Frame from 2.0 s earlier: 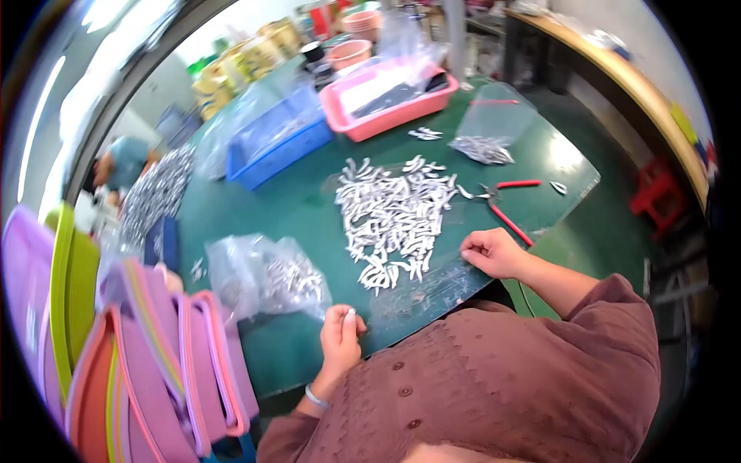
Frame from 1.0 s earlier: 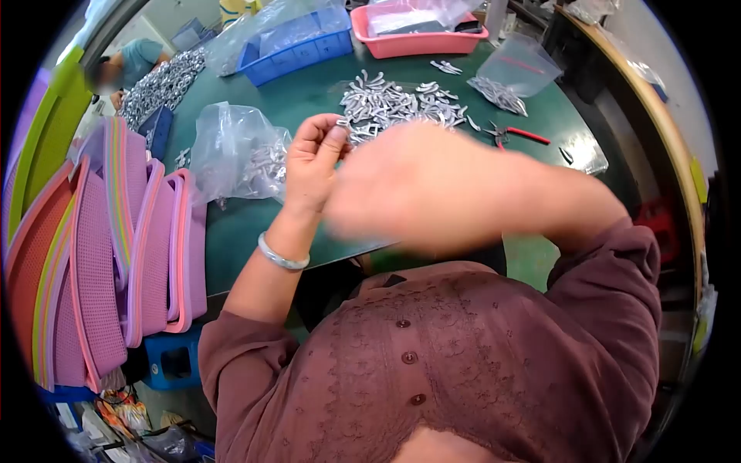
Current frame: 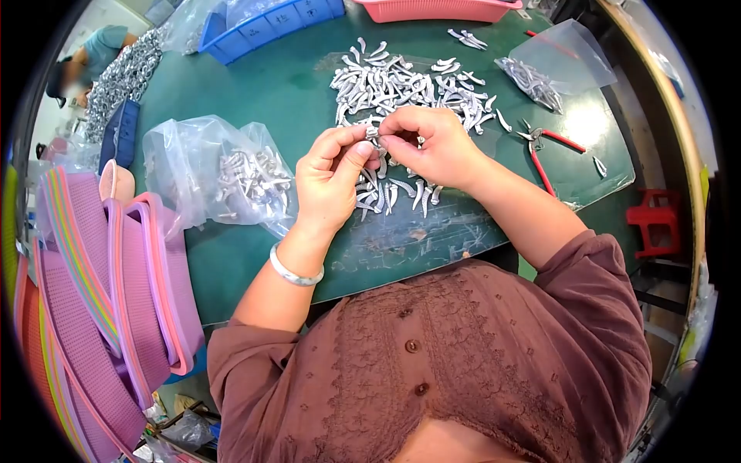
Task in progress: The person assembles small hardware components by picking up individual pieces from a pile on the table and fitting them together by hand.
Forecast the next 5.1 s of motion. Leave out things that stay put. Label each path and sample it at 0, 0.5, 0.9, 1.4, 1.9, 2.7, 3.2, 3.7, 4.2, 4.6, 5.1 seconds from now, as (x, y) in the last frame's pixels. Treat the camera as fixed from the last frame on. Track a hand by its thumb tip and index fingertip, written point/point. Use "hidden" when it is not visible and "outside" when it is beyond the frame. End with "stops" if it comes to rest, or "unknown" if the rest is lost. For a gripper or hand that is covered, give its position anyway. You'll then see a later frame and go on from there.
left hand: (364, 146)/(368, 131) (363, 143)/(369, 132) (358, 140)/(369, 130) (352, 139)/(365, 127) (360, 145)/(362, 122) (373, 155)/(359, 118) (370, 151)/(363, 125) (370, 149)/(366, 126) (359, 142)/(364, 125) (351, 138)/(355, 118) (358, 142)/(366, 130)
right hand: (387, 140)/(388, 135) (388, 145)/(389, 140) (387, 146)/(390, 140) (392, 141)/(389, 126) (394, 140)/(384, 118) unknown

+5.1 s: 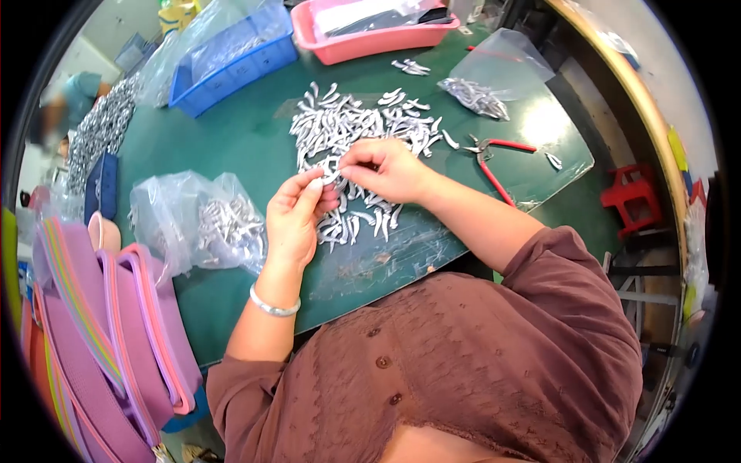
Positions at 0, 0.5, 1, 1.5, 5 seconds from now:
curved silver metal piece: (330, 177) (333, 178) (416, 72) (392, 67) (392, 67)
right hand: (349, 174)/(344, 171) (350, 179)/(347, 175) (425, 78)/(424, 77) (442, 82)/(436, 77) (409, 74)/(407, 73)

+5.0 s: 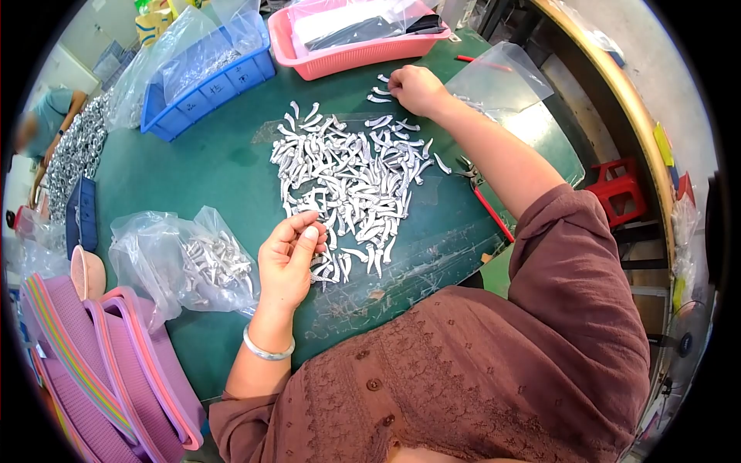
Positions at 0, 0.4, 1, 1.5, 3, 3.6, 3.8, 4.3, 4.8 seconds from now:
curved silver metal piece: (379, 100) (379, 100) (379, 100) (378, 96) (334, 250) stops
curved silver metal piece: (387, 80) (383, 79) (335, 216) (313, 216) (335, 239) stops
right hand: (397, 90)/(395, 89) (392, 95)/(389, 93) (350, 204)/(347, 195) (392, 96)/(389, 93) (353, 223)/(336, 214) (352, 228)/(334, 209) (354, 228)/(335, 210) (356, 221)/(341, 211) (349, 229)/(348, 230)

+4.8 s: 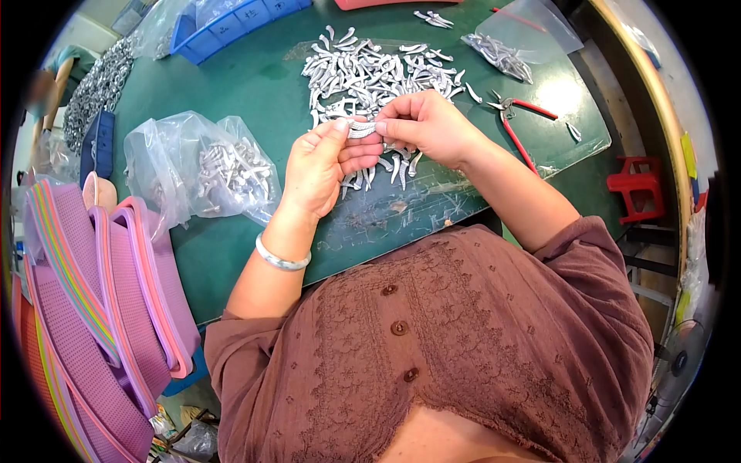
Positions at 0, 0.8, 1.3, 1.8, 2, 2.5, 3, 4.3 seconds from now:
curved silver metal piece: (362, 125) (365, 122) (366, 122) (366, 124) (360, 128) (356, 135) (371, 144) (413, 140)
curved silver metal piece: (361, 133) (365, 130) (366, 130) (364, 128) (360, 133) (355, 138) (367, 147) (402, 141)
left hand: (343, 120)/(365, 121) (351, 129)/(354, 110) (348, 126)/(356, 112) (344, 125)/(354, 112) (342, 125)/(354, 117) (338, 124)/(351, 118) (345, 127)/(362, 124) (386, 116)/(399, 116)
right hand: (379, 126)/(377, 130) (381, 124)/(384, 130) (383, 124)/(385, 131) (387, 128)/(388, 123) (384, 138)/(386, 133) (378, 151)/(381, 145) (389, 163)/(393, 154) (423, 158)/(432, 157)

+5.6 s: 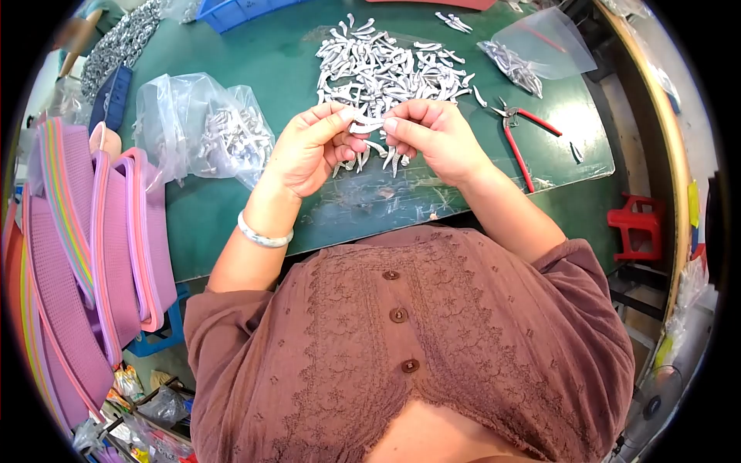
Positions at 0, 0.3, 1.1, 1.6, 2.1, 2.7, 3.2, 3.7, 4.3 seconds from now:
curved silver metal piece: (369, 122) (366, 113) (368, 104) (358, 115) (361, 111) (359, 109) (363, 100) (371, 95) (377, 97)
curved silver metal piece: (365, 128) (362, 122) (354, 116) (351, 128) (353, 127) (347, 127) (342, 126) (352, 124) (345, 124)
left hand: (345, 110)/(356, 115) (332, 106)/(352, 109) (335, 110)/(353, 107) (336, 110)/(341, 119) (342, 114)/(350, 111) (343, 120)/(347, 100) (327, 113)/(344, 96) (335, 117)/(341, 109) (332, 113)/(348, 93)
right hand: (389, 123)/(385, 128) (388, 113)/(387, 122) (387, 102)/(383, 109) (378, 113)/(370, 122) (381, 108)/(372, 117) (382, 112)/(371, 113) (383, 102)/(377, 107) (391, 99)/(387, 104) (398, 101)/(391, 104)

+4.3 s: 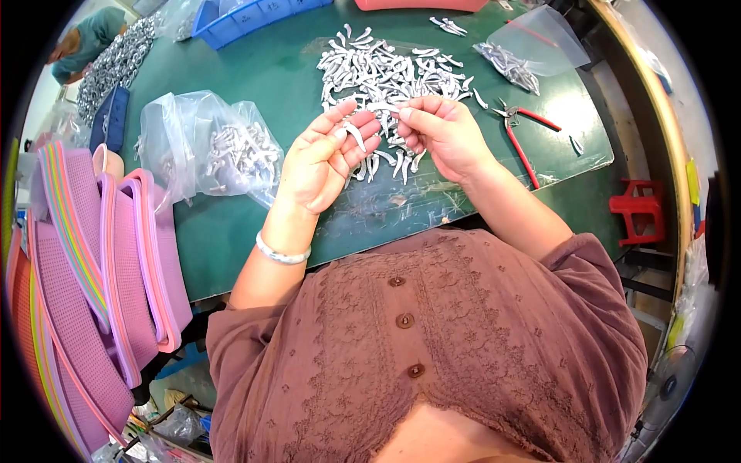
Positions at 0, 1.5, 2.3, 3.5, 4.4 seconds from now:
curved silver metal piece: (355, 135) (351, 131) (370, 104) (354, 108) (334, 100)
left hand: (342, 126)/(356, 105) (335, 126)/(344, 115) (353, 99)/(357, 90) (338, 107)/(349, 102) (323, 104)/(330, 98)
right hand: (405, 111)/(399, 113) outside (385, 109)/(385, 114) (372, 79)/(371, 85) outside

